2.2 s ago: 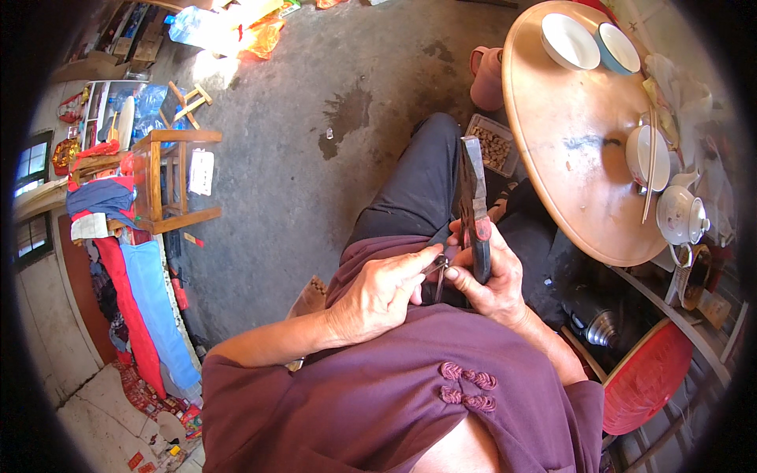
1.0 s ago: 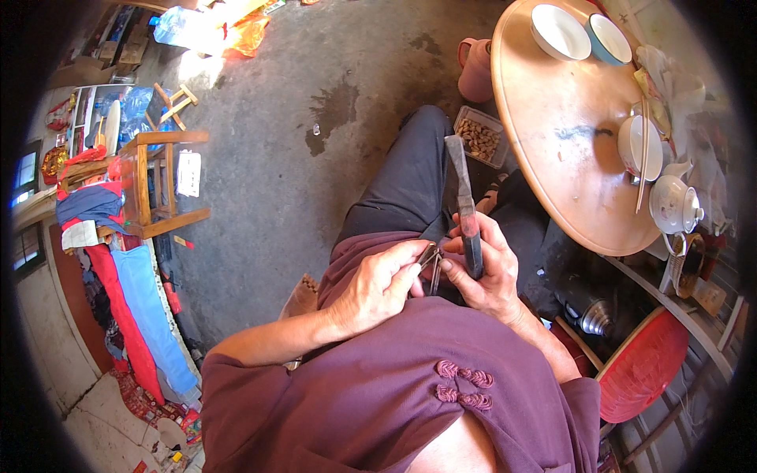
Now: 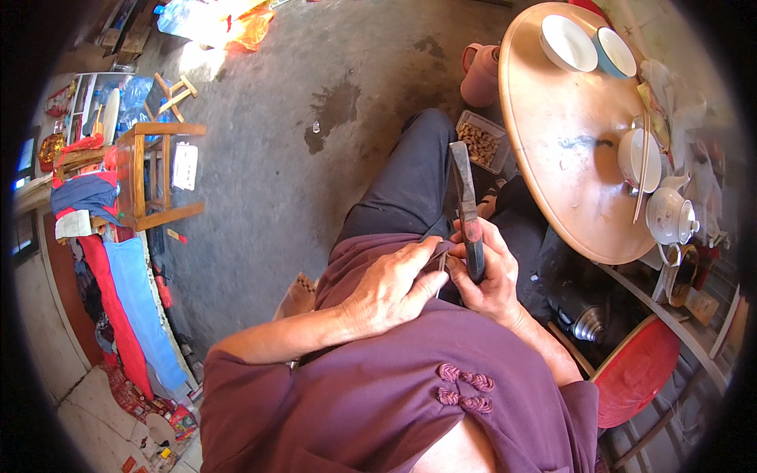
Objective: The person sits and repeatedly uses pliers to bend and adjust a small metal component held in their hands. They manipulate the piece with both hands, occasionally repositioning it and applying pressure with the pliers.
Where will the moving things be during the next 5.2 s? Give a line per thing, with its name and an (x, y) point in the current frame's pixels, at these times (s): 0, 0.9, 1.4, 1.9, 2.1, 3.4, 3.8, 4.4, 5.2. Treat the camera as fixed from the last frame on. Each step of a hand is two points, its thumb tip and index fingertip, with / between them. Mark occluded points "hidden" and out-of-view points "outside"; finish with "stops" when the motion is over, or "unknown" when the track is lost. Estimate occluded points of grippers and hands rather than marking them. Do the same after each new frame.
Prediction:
pliers with red and black handles: (467, 210) (478, 225) (470, 217) (467, 212) (466, 212) (473, 246) (484, 228) (491, 232) (457, 252)
small metal nail clipper: (439, 255) (440, 262) (438, 266) (441, 252) (438, 249) (383, 240) (384, 227) (386, 226) (376, 228)
left hand: (434, 274)/(434, 234) (422, 271)/(437, 241) (448, 294)/(433, 236) (431, 271)/(434, 233) (430, 268)/(431, 233) (377, 246)/(393, 243) (377, 231)/(391, 232) (380, 234)/(395, 230) (371, 234)/(379, 234)
right hand: (451, 262)/(455, 246) (453, 270)/(460, 251) (450, 267)/(458, 247) (449, 260)/(459, 242) (448, 259)/(458, 242) (508, 292)/(485, 274) (514, 273)/(499, 251) (515, 306)/(499, 291) (499, 310)/(465, 290)

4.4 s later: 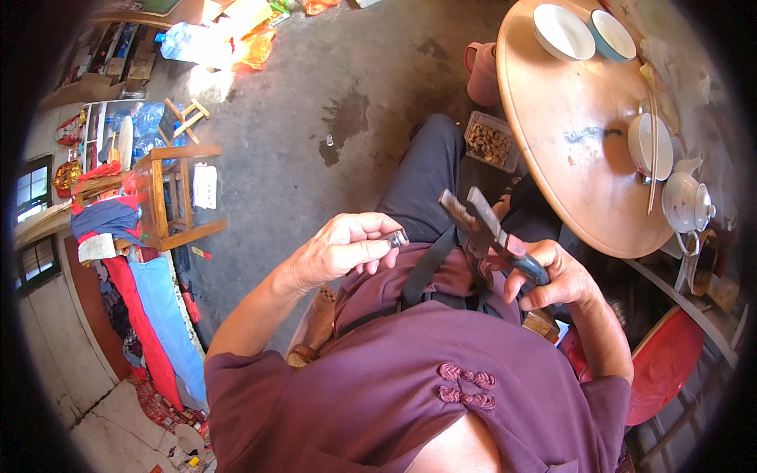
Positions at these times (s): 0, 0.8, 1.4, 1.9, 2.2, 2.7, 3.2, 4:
pliers with red and black handles: (494, 240) (463, 261) (454, 268) (470, 239) (514, 155) (594, 153) (594, 165) (594, 165)
small metal nail clipper: (394, 239) (384, 242) (385, 247) (389, 243) (387, 228) (392, 220) (408, 208) (433, 224)
left hand: (388, 247)/(404, 242) (378, 248)/(388, 247) (376, 256)/(385, 257) (379, 256)/(389, 256) (385, 239)/(390, 242) (391, 221)/(409, 222) (405, 203)/(424, 197) (435, 227)/(451, 202)
right hand: (525, 311)/(508, 297) (509, 315)/(474, 297) (502, 321)/(471, 302) (503, 303)/(474, 278) (519, 213)/(513, 190) (587, 180)/(599, 174) (528, 172)/(530, 158) (444, 208)/(439, 196)

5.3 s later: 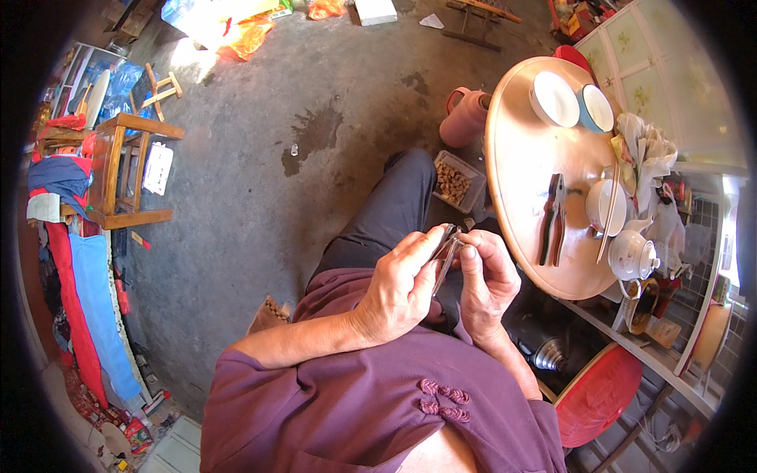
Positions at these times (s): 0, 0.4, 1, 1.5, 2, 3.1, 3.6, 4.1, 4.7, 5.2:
small metal nail clipper: (445, 251) (445, 254) (441, 247) (454, 252) (449, 249) (425, 245) (413, 244) (412, 247) (404, 256) (400, 256)
left hand: (433, 261)/(441, 225) (432, 264)/(440, 230) (449, 277)/(440, 227) (442, 268)/(446, 231) (434, 262)/(441, 236) (430, 257)/(430, 236) (420, 251)/(417, 238) (414, 253)/(416, 246) (403, 265)/(402, 250) (397, 258)/(401, 260)
right hand: (459, 249)/(462, 238) (459, 247)/(466, 238) (456, 245)/(459, 236) (464, 247)/(468, 241) (459, 250)/(461, 242) (435, 246)/(438, 237) (426, 244)/(426, 236) (440, 242)/(435, 232) (413, 268)/(417, 248) (433, 256)/(437, 236)

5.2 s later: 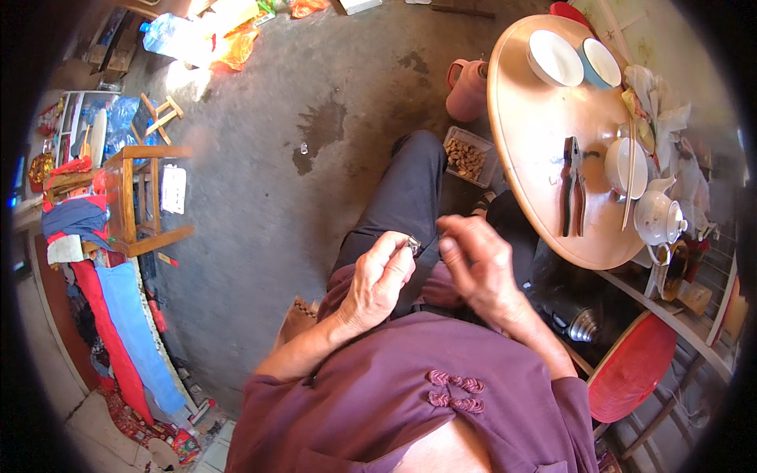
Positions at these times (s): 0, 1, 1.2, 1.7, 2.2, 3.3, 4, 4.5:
pliers with red and black handles: (574, 184) (572, 180) (577, 185) (506, 247) (448, 268) (440, 281) (438, 294) (437, 286)
small metal nail clipper: (412, 246) (358, 270) (349, 262) (328, 249) (331, 249) (364, 259) (370, 277) (375, 268)
left hand: (408, 249)/(413, 250) (338, 262)/(364, 270) (328, 253)/(356, 268) (313, 239)/(342, 254) (317, 238)/(344, 251) (356, 265)/(354, 260) (364, 282)/(358, 281) (373, 268)/(362, 270)
right hand: (445, 243)/(447, 222) (566, 202)/(578, 200) (575, 209)/(573, 207) (530, 306)/(517, 292) (488, 332)/(465, 323) (489, 336)/(450, 319) (488, 339)/(453, 326) (486, 328)/(454, 318)

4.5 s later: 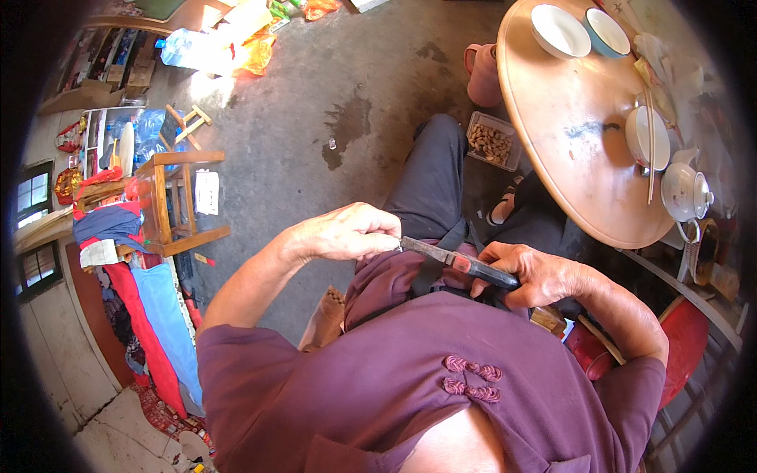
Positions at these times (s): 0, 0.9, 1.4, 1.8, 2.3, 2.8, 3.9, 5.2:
pliers with red and black handles: (458, 261) (458, 254) (459, 253) (460, 252) (460, 254) (459, 252) (462, 244) (455, 237)
small metal nail clipper: (396, 246) (397, 234) (398, 232) (398, 231) (397, 235) (385, 227) (387, 218) (395, 200)
left hand: (394, 246)/(384, 249) (393, 238)/(390, 238) (395, 237)/(388, 238) (394, 236)/(386, 239) (393, 241)/(384, 241) (383, 241)/(385, 233) (387, 225)/(374, 227) (390, 215)/(379, 204)
right hand: (509, 305)/(477, 294) (510, 301)/(477, 292) (511, 301)/(477, 293) (516, 303)/(477, 295) (512, 303)/(479, 294) (507, 298)/(479, 293) (510, 296)/(480, 287) (492, 288)/(472, 252)

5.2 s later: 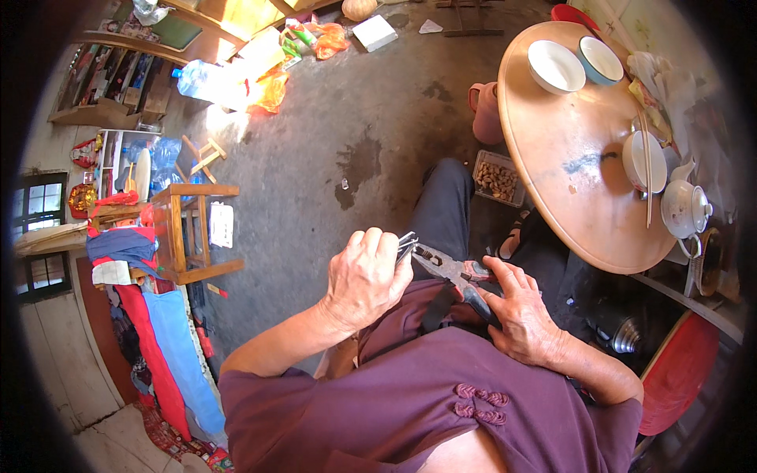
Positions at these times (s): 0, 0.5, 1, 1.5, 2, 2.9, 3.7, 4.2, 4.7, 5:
pliers with red and black handles: (461, 277) (462, 275) (466, 273) (468, 272) (472, 258) (486, 255) (465, 240) (460, 236) (457, 240) (454, 242)
small metal nail clipper: (405, 245) (402, 241) (414, 237) (406, 246) (402, 234) (409, 239) (393, 206) (400, 208) stops
left hand: (401, 258)/(390, 249) (399, 253)/(390, 243) (411, 254)/(400, 247) (403, 258)/(393, 250) (400, 245)/(388, 240) (400, 252)/(392, 243) (390, 215)/(375, 212) (398, 220)/(383, 214) (398, 223)/(386, 219) (398, 229)/(386, 224)
right hand: (496, 322)/(477, 291) (496, 321)/(477, 286) (494, 320)/(480, 284) (498, 321)/(484, 286) (494, 309)/(487, 277) (508, 324)/(486, 302) (493, 292)/(475, 258) (492, 284)/(479, 242) (480, 288)/(475, 247) (481, 286)/(478, 247)

